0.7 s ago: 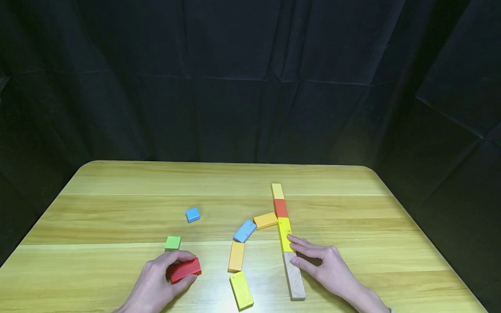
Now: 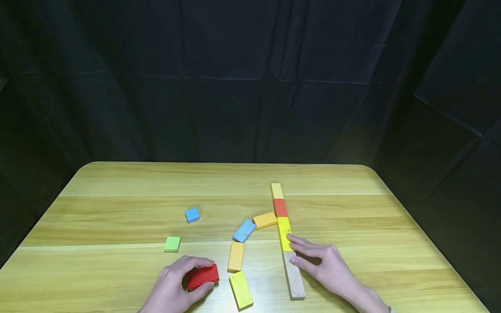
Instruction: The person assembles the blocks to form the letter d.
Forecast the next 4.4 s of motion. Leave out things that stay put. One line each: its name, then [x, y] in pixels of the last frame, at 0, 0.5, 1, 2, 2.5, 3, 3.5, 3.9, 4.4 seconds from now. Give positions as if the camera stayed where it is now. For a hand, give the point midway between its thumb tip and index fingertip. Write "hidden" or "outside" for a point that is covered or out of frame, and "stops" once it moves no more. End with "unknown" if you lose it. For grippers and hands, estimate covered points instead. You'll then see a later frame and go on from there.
red rectangular block: [203, 277] [214, 278] [231, 282] [270, 301] stops
left hand: [224, 270] [236, 272] [252, 276] [289, 296] [289, 301] [282, 299] [281, 299] [281, 299] [277, 289]

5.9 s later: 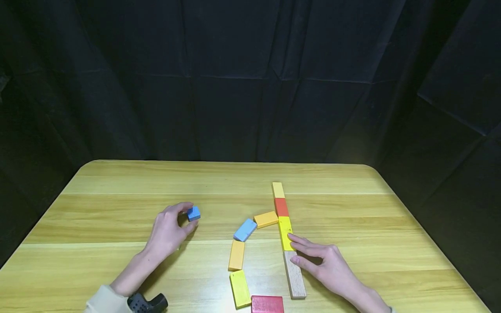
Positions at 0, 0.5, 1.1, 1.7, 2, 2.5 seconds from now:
small blue square block: [193, 213] [193, 213] [193, 213] [206, 215] [219, 223] [237, 237]
left hand: [207, 211] [203, 210] [202, 210] [215, 214] [227, 222] [243, 235]

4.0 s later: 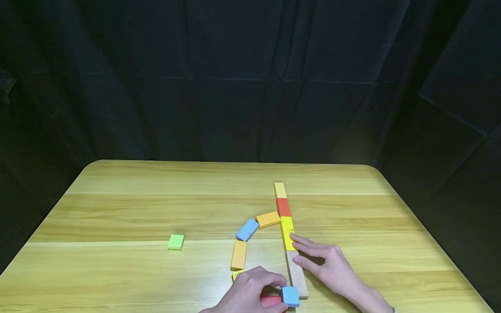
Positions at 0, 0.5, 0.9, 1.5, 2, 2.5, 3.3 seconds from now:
left hand: [294, 288] [297, 298] [295, 297] [295, 298] [294, 297] [294, 297] [247, 259]

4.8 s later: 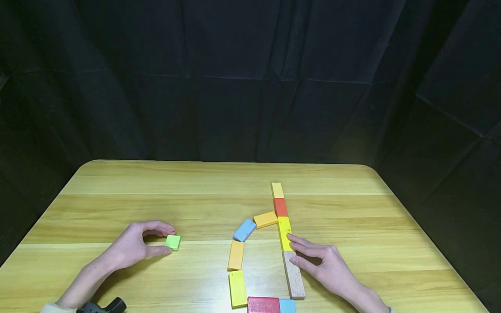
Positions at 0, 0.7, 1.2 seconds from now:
small green square block: [173, 243] [174, 242] [192, 249]
left hand: [188, 238] [188, 238] [205, 244]

